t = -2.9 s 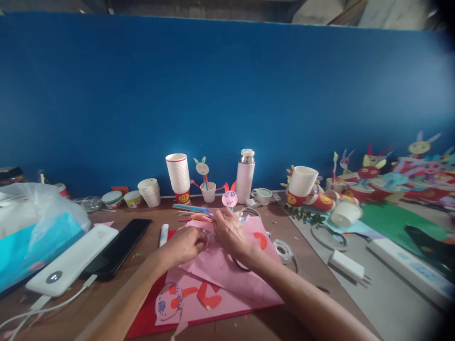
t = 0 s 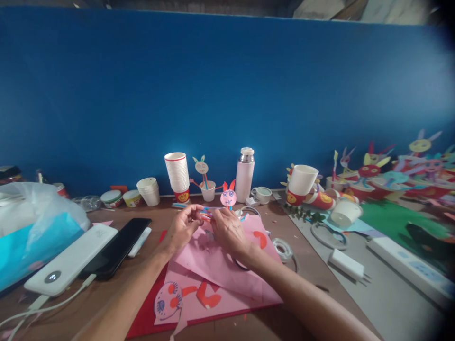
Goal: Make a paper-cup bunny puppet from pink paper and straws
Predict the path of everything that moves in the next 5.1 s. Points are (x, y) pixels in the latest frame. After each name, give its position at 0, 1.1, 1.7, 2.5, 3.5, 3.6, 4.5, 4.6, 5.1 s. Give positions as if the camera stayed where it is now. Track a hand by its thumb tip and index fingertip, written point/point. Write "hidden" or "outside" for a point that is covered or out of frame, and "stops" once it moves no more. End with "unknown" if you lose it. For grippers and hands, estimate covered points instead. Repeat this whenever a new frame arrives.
left hand: (204, 220)/(203, 209) (210, 221)/(207, 210) (209, 221)/(210, 212) (209, 223)/(209, 221) (211, 225)/(206, 227) stops
right hand: (217, 222)/(211, 219) (217, 223)/(211, 217) (215, 223)/(209, 216) (216, 223)/(210, 218) (215, 224)/(205, 215) (214, 225)/(204, 219) (249, 219)/(242, 211) (247, 218)/(241, 208) (246, 216)/(241, 216)

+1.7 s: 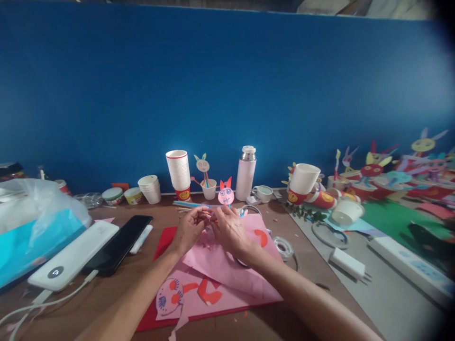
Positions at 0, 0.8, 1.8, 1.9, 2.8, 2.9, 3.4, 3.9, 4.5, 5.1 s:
left hand: (211, 219)/(211, 210) (210, 221)/(210, 219) (212, 222)/(207, 225) (211, 223)/(207, 225) (211, 222)/(209, 223) stops
right hand: (216, 221)/(210, 214) (217, 221)/(211, 216) (216, 222)/(206, 213) (215, 223)/(205, 216) (250, 217)/(243, 209) (248, 216)/(242, 207) (247, 214)/(242, 215) (246, 215)/(244, 217) (252, 206)/(247, 216) (248, 214)/(247, 217)

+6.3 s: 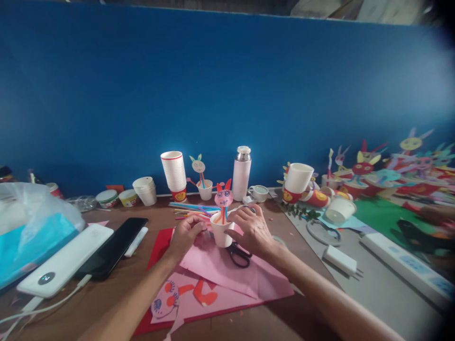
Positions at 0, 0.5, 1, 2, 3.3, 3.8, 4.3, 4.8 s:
paper-cup bunny puppet with pink face: (222, 223) (227, 216) (218, 218) (205, 214) (220, 226) (221, 226) (218, 223) (199, 215)
small pink paper circle: hidden (198, 222) (199, 222) (184, 222) (205, 248) (201, 248) (196, 238) (174, 219)
left hand: (205, 223)/(207, 223) (195, 215)/(203, 221) (217, 236)/(219, 226) (208, 225)/(205, 213) (229, 244)/(232, 235) (225, 247)/(222, 244) (222, 240)/(223, 229) (200, 221)/(203, 213)
right hand: (228, 230)/(230, 223) (232, 221)/(231, 222) (226, 226)/(224, 227) (241, 214)/(235, 213) (219, 240)/(217, 239) (219, 243)/(215, 242) (221, 239)/(214, 227) (242, 213)/(237, 214)

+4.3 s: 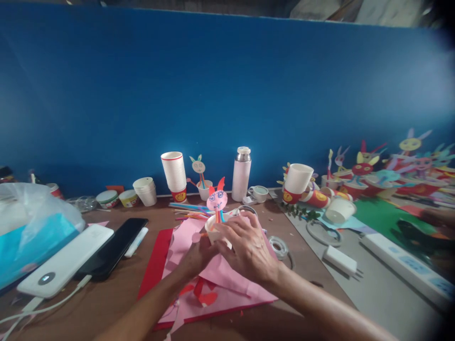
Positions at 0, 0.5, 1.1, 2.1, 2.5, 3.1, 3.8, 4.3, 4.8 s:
paper-cup bunny puppet with pink face: (218, 224) (199, 216) (191, 212) (188, 215) (188, 215) (187, 215) (190, 217) (192, 218) (194, 219)
black-handled scissors: (232, 248) (232, 248) (232, 248) (230, 248) (231, 261) (234, 271) stops
white marker pen: hidden hidden hidden hidden hidden hidden hidden (266, 198) (243, 216)
small pink paper circle: (196, 238) (174, 219) (167, 217) (165, 219) (165, 219) (165, 219) (167, 220) (170, 223) (172, 224)
left hand: (222, 241)/(223, 230) (200, 221)/(203, 213) (190, 219)/(192, 209) (188, 217)/(191, 209) unknown
right hand: (221, 239)/(214, 227) (242, 213)/(237, 214) (237, 225)/(237, 231) (235, 251)/(236, 248) (233, 263)/(235, 258) (259, 217)/(257, 221) (265, 226)/(265, 225) (280, 186)/(280, 188) (257, 194)/(255, 202)

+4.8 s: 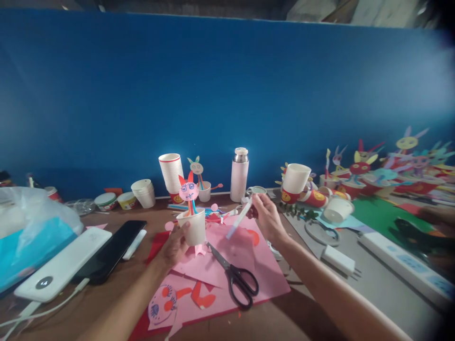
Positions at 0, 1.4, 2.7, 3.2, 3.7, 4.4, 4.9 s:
paper-cup bunny puppet with pink face: (192, 221) (200, 224) (188, 214) (189, 214) (189, 214) (190, 215) (188, 209)
white marker pen: (240, 217) (232, 257) (219, 232) (218, 242) (215, 237) (213, 243) (213, 242)
lilac marker cap: (230, 233) (240, 283) (201, 238) hidden hidden hidden hidden
left hand: (191, 222)/(195, 216) (201, 228)/(208, 217) (190, 220)/(200, 217) unknown
right hand: (254, 195)/(252, 203) (215, 239)/(214, 241) (222, 231)/(221, 231) (221, 247)/(219, 245) (221, 240)/(219, 241) (219, 244)/(220, 248) (216, 241)/(215, 247)

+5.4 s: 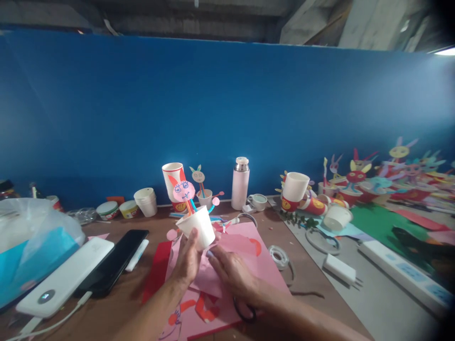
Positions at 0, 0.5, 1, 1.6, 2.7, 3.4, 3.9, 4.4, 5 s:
paper-cup bunny puppet with pink face: (195, 221) hidden hidden (197, 229) (208, 234) (211, 233) (219, 220) (203, 222) (189, 225)
white marker pen: (211, 255) (218, 258) (227, 246) (240, 228) (249, 232) (250, 234) (257, 228) (241, 230) (224, 234)
small pink paper circle: (171, 235) hidden hidden (176, 232) (191, 229) (191, 230) (199, 216) (180, 217) (168, 220)
right hand: (214, 258)/(210, 262) (230, 260)/(219, 257) unknown

